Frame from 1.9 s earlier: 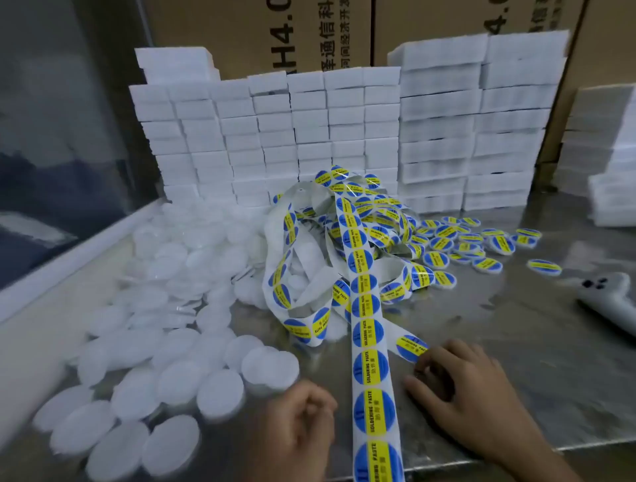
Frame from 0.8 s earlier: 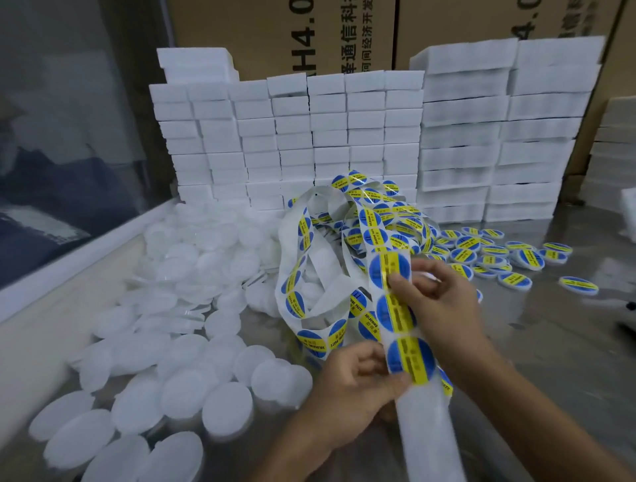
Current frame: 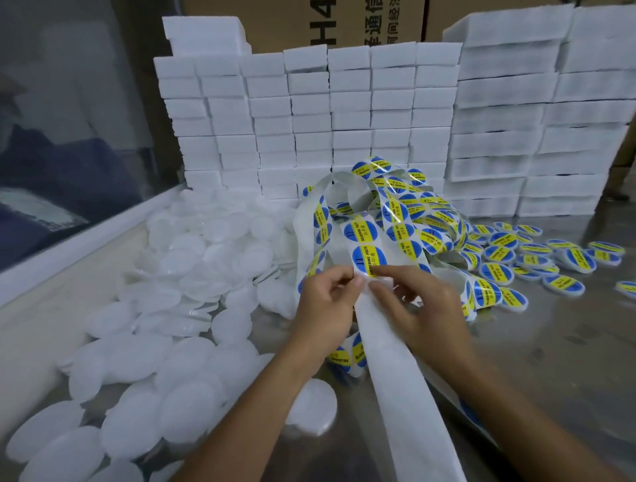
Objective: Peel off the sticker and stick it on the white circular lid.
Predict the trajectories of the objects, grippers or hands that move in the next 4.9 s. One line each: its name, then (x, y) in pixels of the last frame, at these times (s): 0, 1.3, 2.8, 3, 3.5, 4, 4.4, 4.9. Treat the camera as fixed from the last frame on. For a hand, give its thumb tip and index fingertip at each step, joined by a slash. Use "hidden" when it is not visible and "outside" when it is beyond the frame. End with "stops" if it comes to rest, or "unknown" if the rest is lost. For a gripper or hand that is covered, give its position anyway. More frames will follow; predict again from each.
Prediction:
long sticker backing strip: (372, 303) (374, 313) (401, 359) stops
round blue and yellow sticker: (369, 259) (410, 259) (378, 274) (380, 272) (405, 250) (390, 264) (382, 275) (376, 280)
round blue and yellow sticker: (361, 232) (376, 250) (377, 247) (377, 247) (377, 247) (377, 247) hidden hidden
white circular lid: hidden hidden (304, 353) (308, 312) (366, 285) (357, 285) (372, 286) (375, 285)
left hand: (360, 276)/(373, 281) (362, 299)/(360, 304) (310, 351)/(306, 352) (318, 305)/(318, 308) (354, 277)/(354, 263) (344, 294)/(347, 274) (360, 285)/(358, 274) (362, 285)/(359, 274)
right hand: (375, 283)/(370, 268) (421, 264)/(412, 263) (389, 286)/(389, 282) (388, 285)/(392, 283) (423, 265)/(419, 261) (404, 268)/(405, 266) (399, 275)/(401, 268) (394, 280)/(396, 274)

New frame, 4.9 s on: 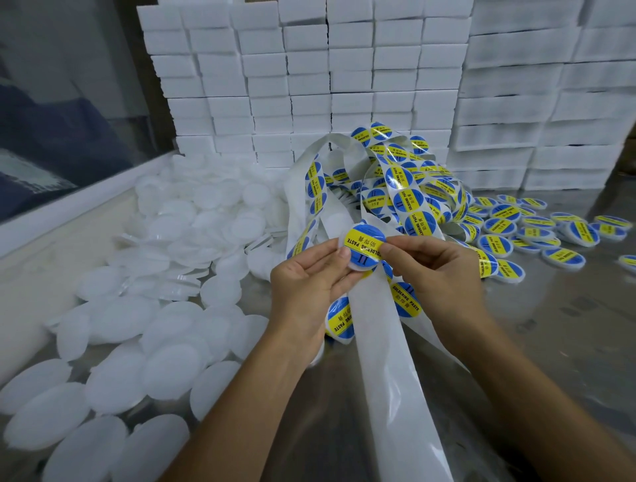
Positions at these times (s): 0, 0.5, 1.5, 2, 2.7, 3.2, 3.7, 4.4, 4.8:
long sticker backing strip: (376, 318) (376, 318) (376, 318) (376, 318) (376, 318) (376, 318) (376, 318) (384, 311) (392, 332)
round blue and yellow sticker: (365, 244) (364, 248) (371, 253) (378, 241) (381, 260) (378, 261) (364, 271) (440, 227) (493, 239)
round blue and yellow sticker: hidden hidden hidden hidden hidden hidden hidden (369, 277) (385, 305)
round blue and yellow sticker: hidden hidden hidden hidden hidden hidden hidden (366, 241) (381, 262)
white circular lid: (362, 248) (363, 249) (369, 254) (374, 242) (380, 261) (377, 262) (363, 272) (440, 228) (493, 240)
left hand: (351, 250)/(349, 239) (353, 252)/(349, 241) (363, 255)/(361, 246) (372, 259)/(366, 258) (381, 262)/(386, 246) (369, 257)/(374, 235) (352, 249)/(354, 241) (353, 267)/(354, 265) (384, 281)/(359, 289)
right hand: (384, 246)/(386, 239) (383, 245)/(387, 239) (381, 248)/(387, 245) (373, 246)/(373, 233) (396, 237)/(385, 264) (396, 236)/(389, 263) (375, 248)/(372, 254) (426, 222)/(439, 219) (474, 239)/(489, 247)

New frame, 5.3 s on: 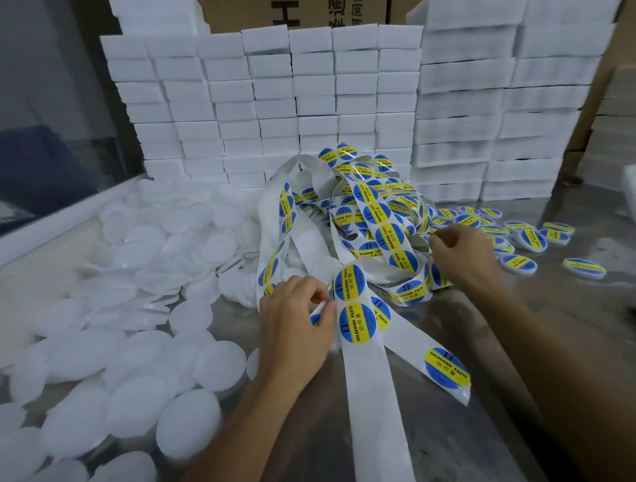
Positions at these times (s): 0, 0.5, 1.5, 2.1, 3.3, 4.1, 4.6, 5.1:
long sticker backing strip: (364, 353) (369, 362) (342, 325) (336, 309) (370, 360) stops
round blue and yellow sticker: (357, 323) (364, 337) (335, 268) (375, 245) (358, 240) (359, 247) (370, 237) (344, 251)
round blue and yellow sticker: (349, 282) (357, 293) (329, 243) (336, 239) (367, 325) stops
white circular lid: (253, 365) (253, 365) (253, 365) (253, 365) (253, 365) (298, 344) (316, 244) (325, 269)
white circular lid: (188, 422) (188, 422) (188, 422) (188, 422) (226, 388) (230, 377) (233, 369) (233, 369)
left hand: (332, 301)/(325, 306) (349, 305)/(344, 310) (337, 289)/(335, 310) (333, 295)/(314, 298) (264, 407)/(262, 335) (286, 343)/(284, 339) (293, 249)/(291, 243) (311, 276)/(306, 266)
right hand: (435, 236)/(432, 237) (357, 287)/(373, 268) (341, 286)/(340, 282) (384, 253)/(387, 256) (384, 239)/(370, 234) (375, 252)/(370, 237) (389, 236)/(380, 240) (361, 255)/(360, 255)

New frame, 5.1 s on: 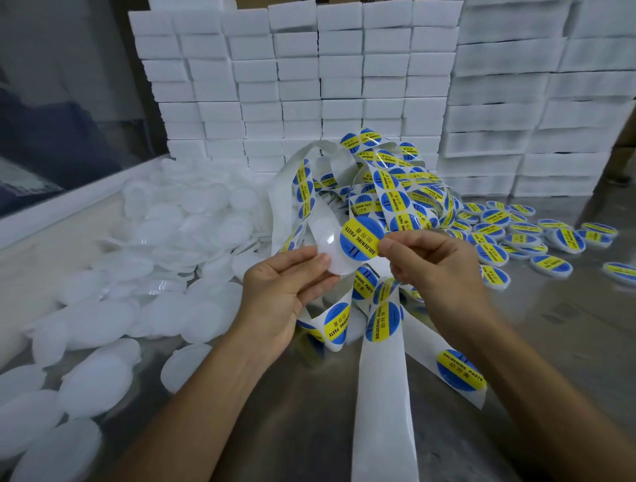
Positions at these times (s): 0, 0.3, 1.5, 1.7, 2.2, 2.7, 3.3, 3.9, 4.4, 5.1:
long sticker backing strip: (383, 353) (383, 353) (383, 353) (383, 353) (383, 353) (383, 353) (383, 353) (436, 348) (430, 345) (356, 308)
round blue and yellow sticker: (362, 238) (350, 250) (352, 249) (355, 251) (368, 266) (368, 269) (371, 255) (461, 228) hidden hidden
round blue and yellow sticker: (383, 321) (383, 321) (383, 321) (383, 321) (383, 321) (383, 321) (383, 321) (429, 373) (429, 458) (357, 328)
white circular lid: (340, 252) (344, 255) (348, 249) (352, 252) (367, 267) (367, 269) (371, 256) (462, 230) hidden hidden
left hand: (325, 262)/(321, 251) (329, 262)/(325, 254) (345, 269)/(338, 262) (338, 263)/(346, 255) (350, 275)/(359, 262) (346, 270)/(355, 258) (370, 278)/(338, 288) (427, 351)/(386, 305) (430, 370)/(415, 315) (333, 259)/(329, 257)
right hand: (380, 243)/(379, 242) (371, 253)/(370, 251) (364, 254)/(362, 239) (357, 258)/(357, 242) (375, 239)/(374, 260) (378, 240)/(384, 269) (381, 246)/(382, 242) (472, 235)/(472, 226) (496, 249)/(502, 239) (346, 290)/(358, 267)

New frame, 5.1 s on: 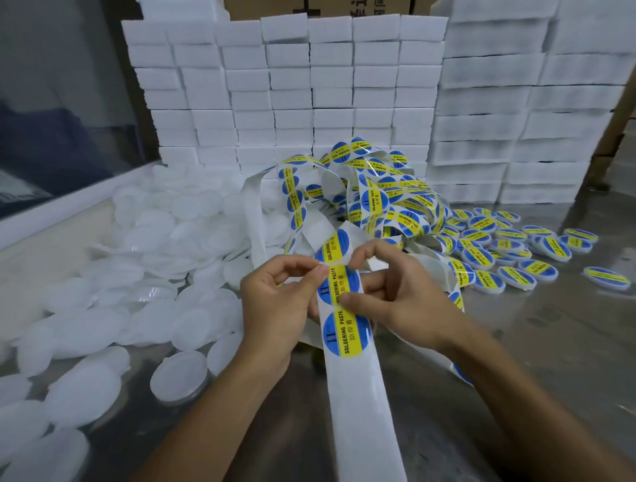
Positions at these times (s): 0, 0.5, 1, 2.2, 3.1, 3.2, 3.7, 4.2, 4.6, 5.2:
long sticker backing strip: (344, 313) (356, 306) (348, 314) (351, 316) (393, 359) stops
round blue and yellow sticker: (346, 333) (358, 256) (328, 261) (360, 259) (332, 277) (334, 277) (349, 263) stops
white circular lid: (226, 355) (226, 355) (226, 355) (226, 355) (226, 355) (226, 355) (226, 355) (235, 363) (252, 307) (308, 260)
left hand: (323, 265)/(319, 263) (343, 283)/(348, 273) (338, 278)/(339, 296) (340, 290)/(342, 284) (322, 270)/(324, 276) (324, 270)/(325, 274) (277, 313)/(263, 314) (253, 389)/(240, 333) (257, 311)/(257, 282) (297, 265)/(291, 253)
right hand: (336, 296)/(348, 274) (360, 259)/(361, 236) (351, 274)/(349, 270) (379, 253)/(370, 236) (346, 282)/(342, 268) (345, 282)/(343, 271) (354, 270)/(354, 269) (359, 270)/(355, 267) (352, 272)/(353, 268) (360, 262)/(352, 262)

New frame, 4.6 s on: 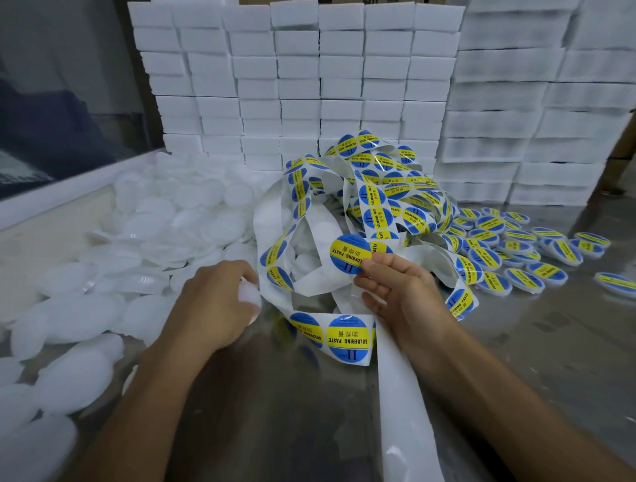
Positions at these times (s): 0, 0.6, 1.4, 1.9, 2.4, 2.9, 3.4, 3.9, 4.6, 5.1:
long sticker backing strip: (396, 363) (396, 363) (396, 363) (396, 363) (396, 363) (396, 363) (396, 363) (396, 363) (382, 361) (371, 331)
round blue and yellow sticker: (351, 254) (350, 251) (328, 266) (332, 268) (337, 269) (344, 275) (345, 286) (339, 274) (366, 253) (491, 234)
white circular lid: (248, 298) (307, 251) (325, 269) (330, 269) (335, 271) (342, 277) (344, 286) (337, 275) (365, 255) (491, 235)
left hand: (255, 303)/(256, 273) (297, 257)/(292, 245) (314, 271)/(308, 261) (320, 276)/(315, 264) (340, 288)/(327, 276) (347, 293)/(334, 284) (348, 300)/(338, 297) (334, 284)/(326, 282) (382, 333)/(350, 325) (359, 340)/(363, 307)
right hand: (354, 266)/(355, 263) (363, 256)/(354, 256) (349, 269)/(341, 264) (347, 268)/(343, 268) (343, 265)/(362, 243) (354, 261)/(346, 268) (350, 266)/(349, 285) (342, 272)/(342, 266) (380, 244)/(353, 260) (506, 234)/(514, 229)

